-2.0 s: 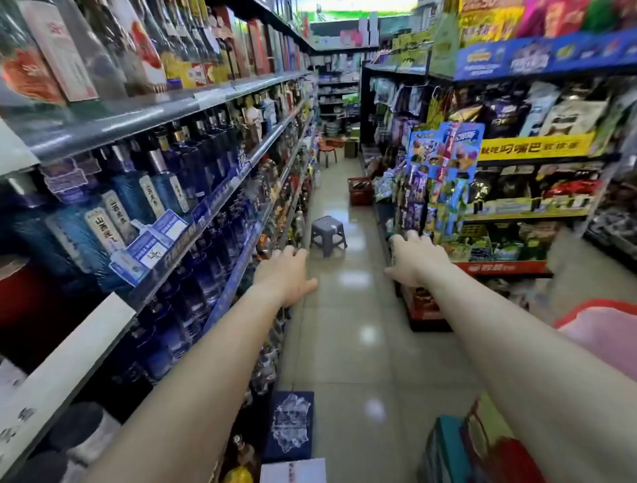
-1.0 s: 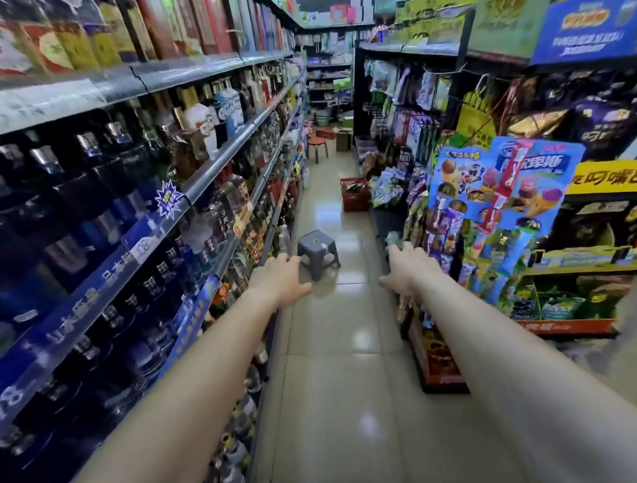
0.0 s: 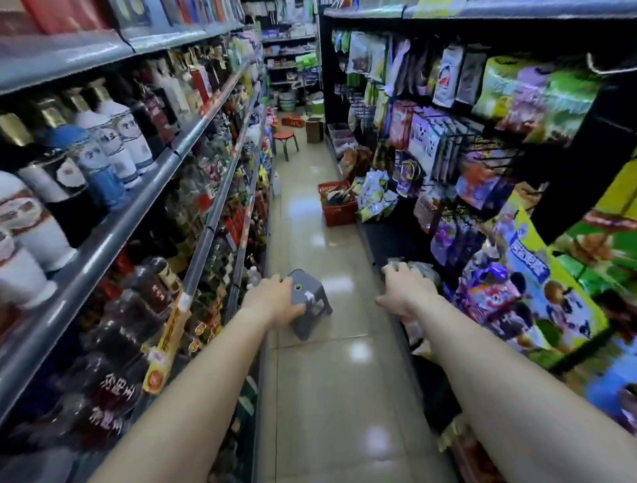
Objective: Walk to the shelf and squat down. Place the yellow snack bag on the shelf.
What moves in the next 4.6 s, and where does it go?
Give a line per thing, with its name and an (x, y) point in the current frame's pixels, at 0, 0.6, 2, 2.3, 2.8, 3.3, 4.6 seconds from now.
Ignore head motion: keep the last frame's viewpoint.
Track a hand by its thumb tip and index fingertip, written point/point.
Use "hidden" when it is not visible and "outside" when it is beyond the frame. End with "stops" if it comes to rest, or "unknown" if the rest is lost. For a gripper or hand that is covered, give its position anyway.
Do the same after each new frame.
left hand: (306, 303)/(290, 282) (333, 197)/(330, 188) (436, 202)/(457, 206) (423, 216)/(444, 221) (412, 277)/(426, 281) (408, 309)/(422, 311) (449, 332)/(467, 330)
right hand: (377, 300)/(387, 275) (377, 211)/(394, 203) (435, 217)/(458, 230) (417, 234)/(442, 247) (411, 291)/(428, 305) (401, 323)/(415, 335) (433, 345)/(450, 355)

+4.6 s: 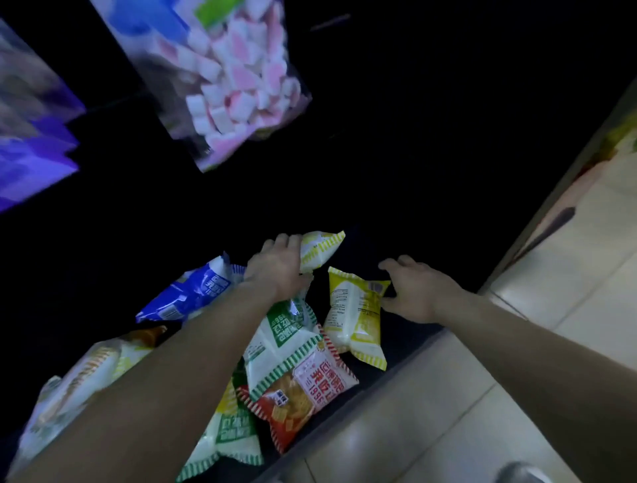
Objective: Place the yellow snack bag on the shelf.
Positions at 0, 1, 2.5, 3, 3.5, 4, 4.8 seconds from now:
yellow and white snack bag: (317, 249) (327, 260) (333, 253) (335, 220) (343, 217) (338, 211) (338, 211)
yellow and white snack bag: (355, 317) (355, 317) (355, 317) (355, 317) (355, 317) (349, 297) (367, 288)
left hand: (310, 275)/(297, 235) (312, 268)/(306, 249) (327, 264)/(312, 236) (334, 224)/(313, 201) (335, 213)/(314, 193) (313, 299)/(304, 260) (345, 280)/(339, 265)
right hand: (375, 301)/(380, 259) (339, 292)/(360, 245) (366, 263)/(369, 254) (373, 296)/(376, 279) (374, 333)/(387, 318) (360, 313)/(372, 292) (402, 283)/(396, 285)

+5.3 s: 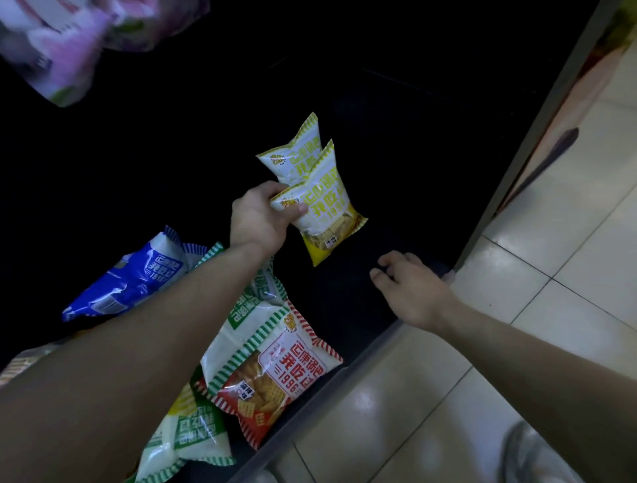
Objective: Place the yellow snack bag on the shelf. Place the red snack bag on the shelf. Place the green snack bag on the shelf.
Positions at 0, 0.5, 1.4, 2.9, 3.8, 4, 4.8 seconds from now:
yellow and white snack bag: (321, 206) (337, 189) (325, 180) stops
red and white snack bag: (274, 373) (274, 373) (296, 349) (357, 212) (364, 203) stops
green and white snack bag: (242, 334) (242, 334) (225, 306) (287, 318) (287, 318) (265, 310) (279, 284)
left hand: (303, 202)/(284, 185) (323, 178)/(292, 157) (229, 338)/(233, 286) (352, 210)/(320, 188) (236, 307)/(215, 270) (223, 315)/(206, 278) (238, 286)/(238, 274)
right hand: (373, 267)/(379, 260) (355, 289)/(363, 271) (299, 368)/(315, 324) (398, 274)/(416, 220) (314, 316)/(323, 272) (277, 338)/(285, 268) (296, 304)/(298, 260)

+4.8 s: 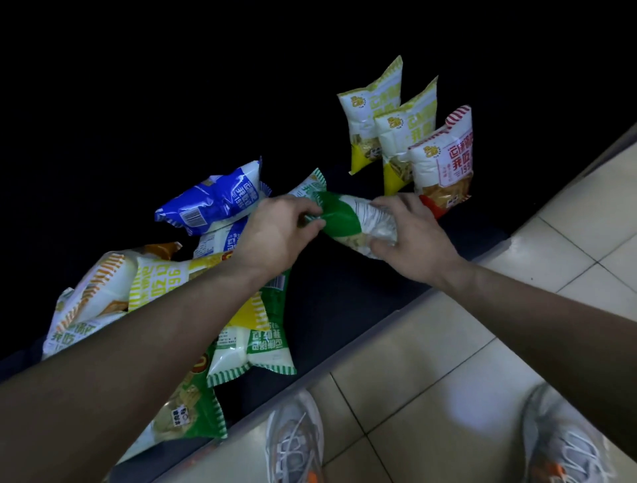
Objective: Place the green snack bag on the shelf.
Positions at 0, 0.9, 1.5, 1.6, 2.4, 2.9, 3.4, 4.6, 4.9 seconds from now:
green and white snack bag: (353, 223) (371, 229) (391, 243) (393, 240) (507, 199) (493, 188) stops
green and white snack bag: (308, 189) (308, 189) (308, 189) (308, 189) (308, 189) (308, 189) (308, 189) (368, 256) (380, 251)
left hand: (321, 217)/(319, 207) (354, 242)/(356, 209) (381, 245)/(375, 204) (386, 229)/(375, 197) (494, 182)/(475, 167) (460, 188)/(433, 143) (258, 259)/(240, 211) (353, 243)/(335, 160) (373, 240)/(361, 183)
right hand: (368, 244)/(374, 203) (377, 239)/(396, 179) (404, 240)/(406, 188) (420, 232)/(432, 186) (495, 288)/(491, 256) (496, 262)/(494, 226) (356, 247)/(359, 203) (406, 300)/(382, 190) (411, 277)/(385, 180)

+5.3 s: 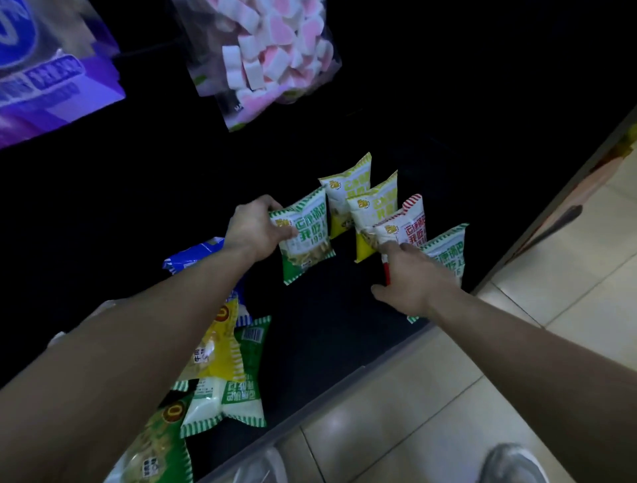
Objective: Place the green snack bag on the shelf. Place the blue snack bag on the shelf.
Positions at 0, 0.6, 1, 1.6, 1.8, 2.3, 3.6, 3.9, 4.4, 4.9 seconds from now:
green and white snack bag: (303, 235) (302, 225) (289, 218) stops
blue and white snack bag: (196, 256) (196, 256) (196, 256) (211, 256) (220, 254) (242, 253) (311, 327) (320, 320) (318, 249) (324, 245)
left hand: (296, 228)/(278, 208) (288, 218)/(275, 197) (274, 219)/(264, 193) (187, 282)/(166, 241) (200, 278)/(184, 240) (215, 252)/(206, 241) (270, 316)/(257, 278) (298, 336)/(294, 290) (314, 245)/(300, 216) (322, 240)/(305, 214)
right hand: (370, 287)/(383, 248) (362, 319)/(368, 279) (341, 316)/(348, 279) (279, 319)/(289, 278) (270, 320)/(279, 280) (255, 275)/(273, 250) (316, 345)/(321, 299) (348, 338)/(333, 300) (352, 319)/(357, 279) (357, 323)/(361, 288)

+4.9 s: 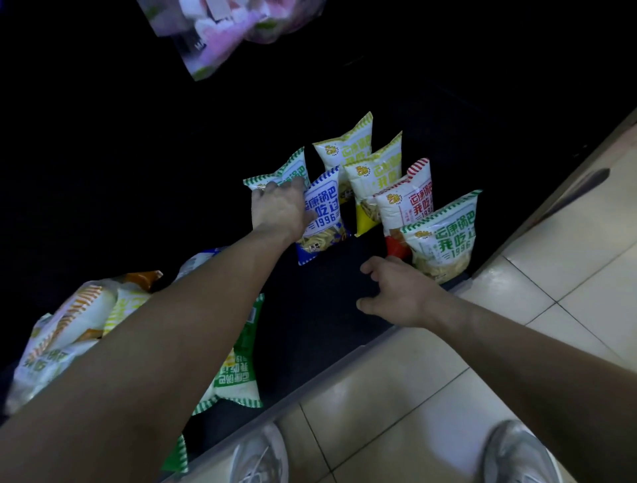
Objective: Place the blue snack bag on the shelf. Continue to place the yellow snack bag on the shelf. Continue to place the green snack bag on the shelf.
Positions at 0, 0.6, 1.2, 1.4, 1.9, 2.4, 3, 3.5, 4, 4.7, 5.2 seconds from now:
yellow and white snack bag: (177, 329) (177, 329) (166, 335) (158, 339) (150, 304) (287, 257) (342, 245) (340, 245) (331, 242) stops
green and white snack bag: (234, 370) (234, 370) (234, 370) (234, 370) (234, 370) (234, 370) (234, 370) (234, 370) (234, 370) (227, 359) (267, 343)
left hand: (317, 212)/(299, 184) (158, 330)/(153, 282) (91, 345)/(74, 294) (101, 346)/(80, 298) (102, 355)/(95, 287) (279, 273)/(248, 206) (342, 247)/(322, 207) (323, 242)/(302, 193) (120, 369)/(111, 300) (115, 403)/(118, 344) (128, 391)/(125, 315)
right hand: (355, 302)/(360, 264) (266, 306)/(279, 257) (162, 348)/(173, 282) (164, 365)/(182, 308) (151, 374)/(177, 272) (349, 307)/(358, 240) (421, 302)/(423, 261) (384, 301)/(386, 259) (249, 368)/(255, 300) (198, 386)/(253, 349) (265, 406)/(286, 315)

